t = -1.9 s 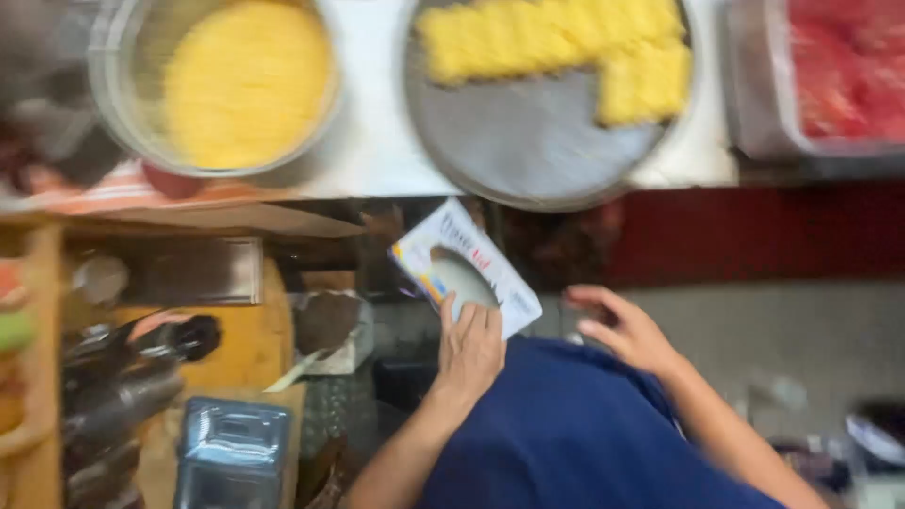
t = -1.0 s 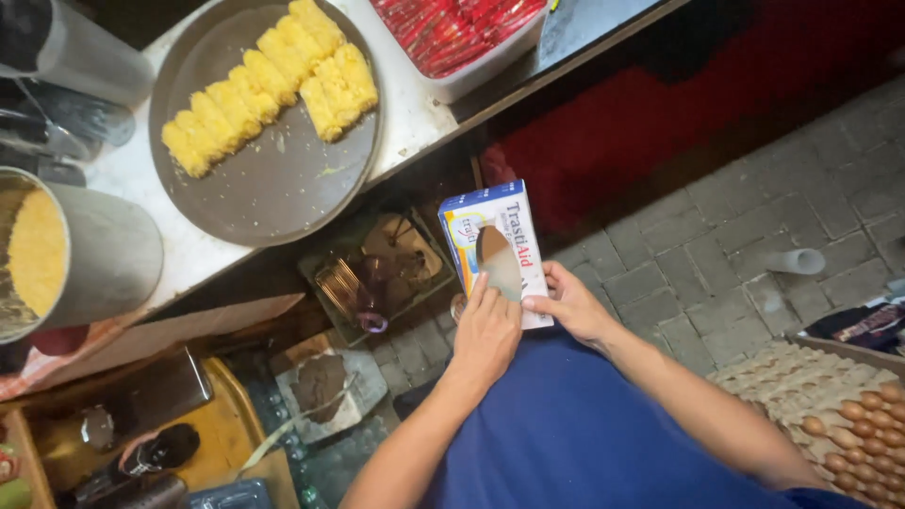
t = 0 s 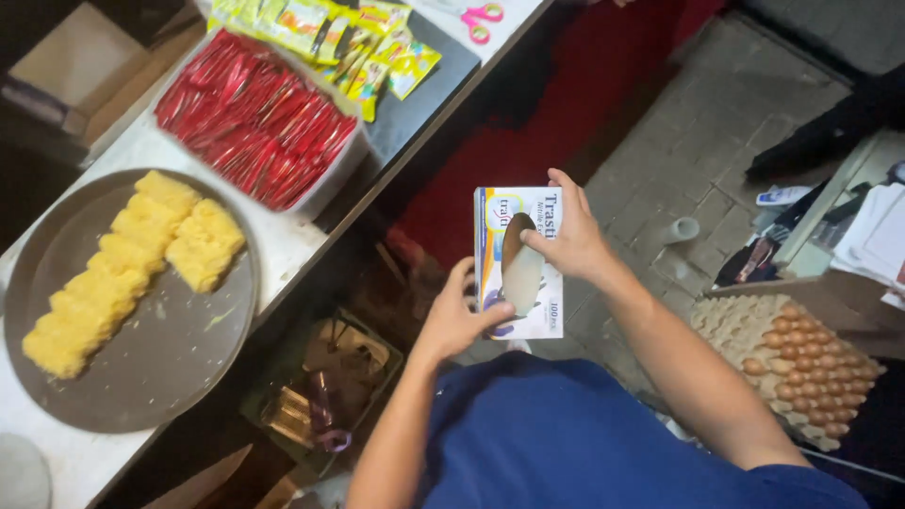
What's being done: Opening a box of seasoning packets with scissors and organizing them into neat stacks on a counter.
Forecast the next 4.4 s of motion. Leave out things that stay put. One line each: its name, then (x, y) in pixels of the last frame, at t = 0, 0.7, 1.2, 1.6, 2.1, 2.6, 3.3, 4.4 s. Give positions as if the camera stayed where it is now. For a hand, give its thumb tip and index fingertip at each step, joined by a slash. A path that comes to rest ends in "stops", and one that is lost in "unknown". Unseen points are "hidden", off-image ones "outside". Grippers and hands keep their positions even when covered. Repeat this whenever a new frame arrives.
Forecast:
TrastiAid glove box: (518, 263) (478, 75) outside outside outside outside outside outside
pink-handled scissors: (471, 17) (471, 17) outside outside outside outside outside outside
left hand: (514, 314)/(472, 258) (465, 105)/(452, 97) outside outside outside outside outside outside
right hand: (524, 236)/(552, 171) (518, 9)/outside outside outside outside outside outside outside

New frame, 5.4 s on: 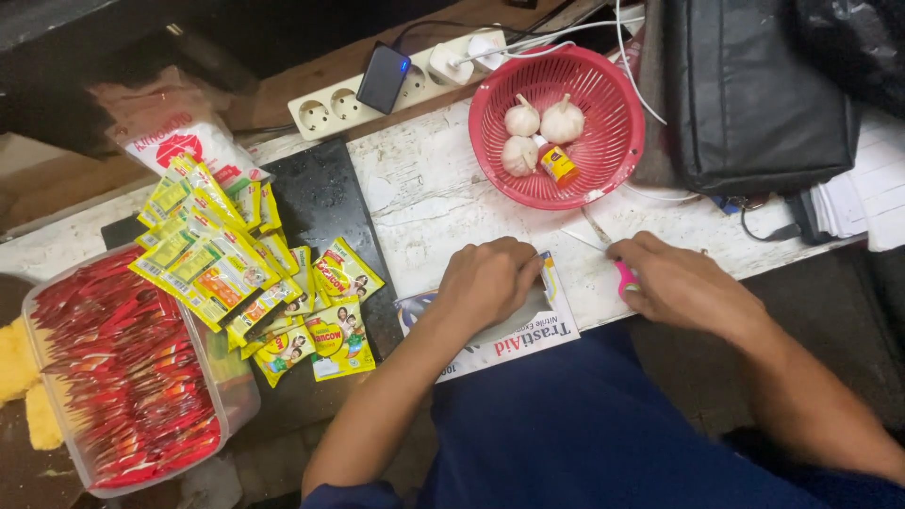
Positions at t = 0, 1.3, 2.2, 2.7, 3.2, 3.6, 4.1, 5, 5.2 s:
TrastiAid glove box: (495, 322) (492, 318) (493, 315) (489, 303) (478, 309) (480, 311) (502, 311) stops
pink-handled scissors: (617, 260) (460, 244) stops
left hand: (537, 263)/(520, 274) (519, 251)/(514, 270) (515, 247)/(516, 252) (471, 286)/(477, 255) (413, 297)/(413, 271) (432, 337)/(404, 280) (452, 309)/(411, 276) (451, 309)/(417, 278) (449, 310)/(418, 278)
right hand: (631, 297)/(612, 258) (535, 257)/(550, 258) (535, 254)/(551, 259) (552, 295)/(574, 286) (508, 273)/(495, 244) (500, 274)/(499, 252) (452, 309)/(438, 277) (442, 296)/(425, 275) (442, 292)/(436, 278)

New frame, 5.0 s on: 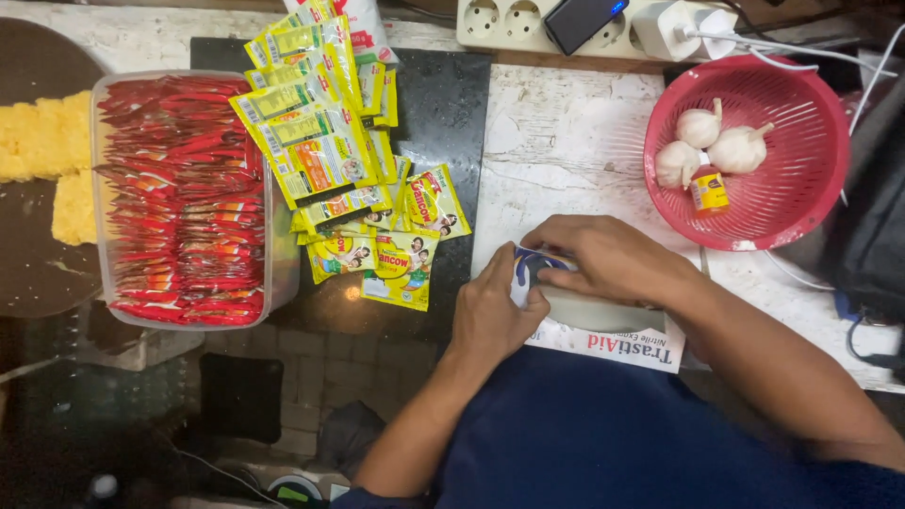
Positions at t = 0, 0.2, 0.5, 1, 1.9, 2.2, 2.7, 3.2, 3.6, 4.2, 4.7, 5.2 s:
TrastiAid glove box: (594, 318) (594, 318) (594, 317) (593, 319) (591, 317) (591, 316) (594, 312) (603, 289) (603, 288) (603, 294) (597, 303) (587, 313)
pink-handled scissors: (704, 269) (704, 269) (704, 269) (704, 269) (704, 269) (704, 269) (704, 269) (704, 269) (704, 269) (704, 269) (704, 269) (730, 339)
left hand: (533, 290)/(511, 244) (532, 290)/(513, 244) (521, 283)/(512, 243) (526, 274)/(515, 241) (517, 269)/(516, 242) (518, 270)/(512, 240) (515, 258)/(524, 235) (512, 301)/(533, 281) (538, 337)/(536, 303) (522, 357)/(545, 307) (512, 339)/(547, 303) (559, 311)/(498, 235)
right hand: (540, 277)/(529, 247) (537, 271)/(535, 254) (533, 266)/(545, 257) (527, 262)/(531, 248) (522, 253)/(528, 247) (525, 261)/(525, 245) (551, 246)/(548, 244) (562, 346)/(569, 313) (558, 336)/(547, 306) (544, 340)/(548, 310) (628, 348)/(635, 325) (701, 361)/(732, 322)

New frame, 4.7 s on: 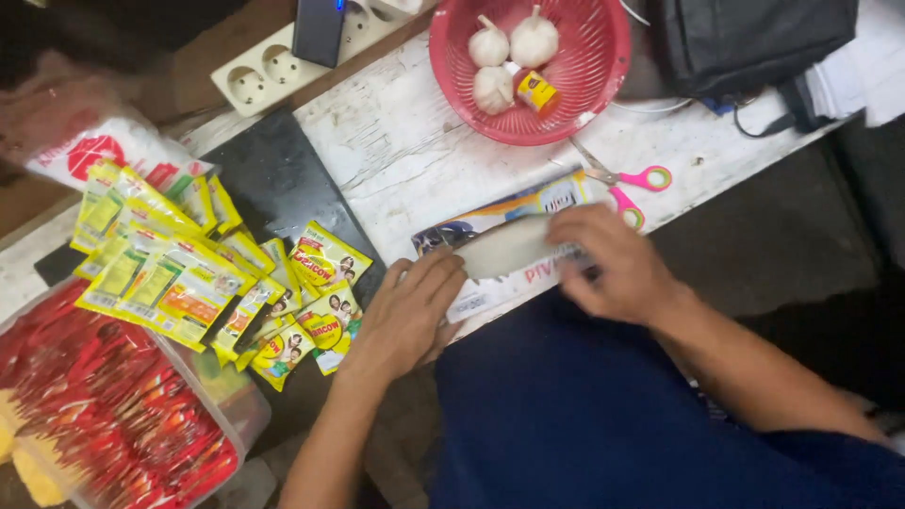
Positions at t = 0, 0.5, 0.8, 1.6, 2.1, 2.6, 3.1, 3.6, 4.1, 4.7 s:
TrastiAid glove box: (506, 246) (490, 265) (507, 266) (520, 292) (520, 294) (519, 294) (517, 295) (520, 294) (514, 293) (507, 284)
pink-handled scissors: (617, 182) (619, 190) (662, 203) (543, 266) (537, 262) (535, 262) (539, 270) (526, 268) (530, 266) (536, 270)
left hand: (463, 323)/(466, 275) (469, 278)/(377, 252) (482, 264)/(408, 234) (495, 280)/(449, 238) (496, 282)/(451, 239) (492, 283)/(449, 240) (491, 284)/(450, 239) (490, 287)/(451, 239) (478, 291)/(452, 240) (497, 259)/(447, 222)
right hand: (555, 266)/(546, 243) (634, 230)/(636, 180) (681, 225)/(656, 190) (561, 290)/(542, 275) (557, 287)/(535, 269) (555, 288)/(532, 268) (558, 291)/(537, 273) (546, 282)/(526, 275) (552, 288)/(531, 270) (563, 270)/(540, 282)

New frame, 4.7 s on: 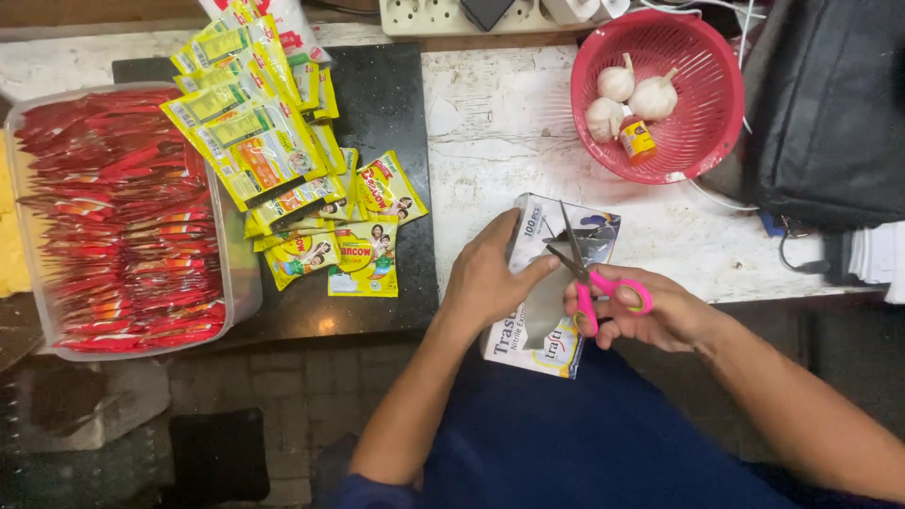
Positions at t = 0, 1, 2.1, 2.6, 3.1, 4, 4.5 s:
TrastiAid glove box: (549, 286) (554, 287) (556, 284) (557, 285) (564, 289) (520, 305) (523, 302)
pink-handled scissors: (590, 280) (695, 251) stops
left hand: (556, 257)/(517, 209) (524, 219)/(521, 219) (536, 213)/(534, 174) (541, 200)/(542, 205) (551, 195)/(533, 211) (475, 237)/(499, 222) (516, 261)/(519, 239)
right hand: (616, 289)/(579, 296) (555, 215)/(553, 181) (549, 207)/(544, 191) (602, 220)/(596, 199) (606, 224)/(607, 196) (563, 257)/(558, 255) (600, 261)/(588, 267)

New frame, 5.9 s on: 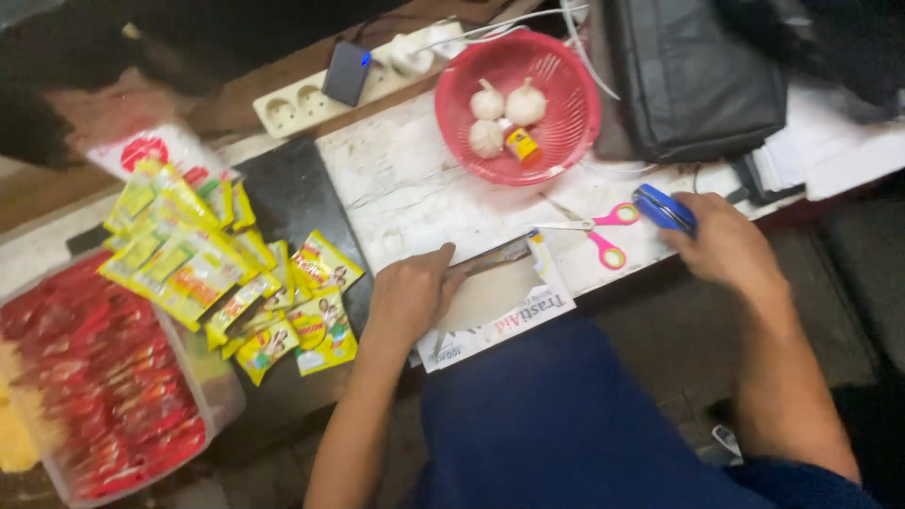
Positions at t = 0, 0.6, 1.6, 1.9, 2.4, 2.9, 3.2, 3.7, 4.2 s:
blue stapler: (665, 211) (553, 227) (510, 213) (506, 206) (594, 268) (608, 243) (603, 266) (532, 233) (524, 231)
left hand: (459, 274)/(453, 249) (493, 246)/(496, 253) (487, 242)/(487, 251) (488, 240)/(486, 252) (479, 235)/(480, 250) (481, 236)/(482, 254) (479, 237)/(479, 255) (495, 248)/(495, 267) (495, 248)/(495, 268)
right hand: (668, 235)/(678, 194) (552, 219)/(552, 213) (510, 216)/(514, 195) (508, 210)/(506, 183) (587, 243)/(580, 234) (634, 205)/(602, 207) (605, 260)/(591, 232) (512, 226)/(517, 221) (502, 219)/(515, 221)

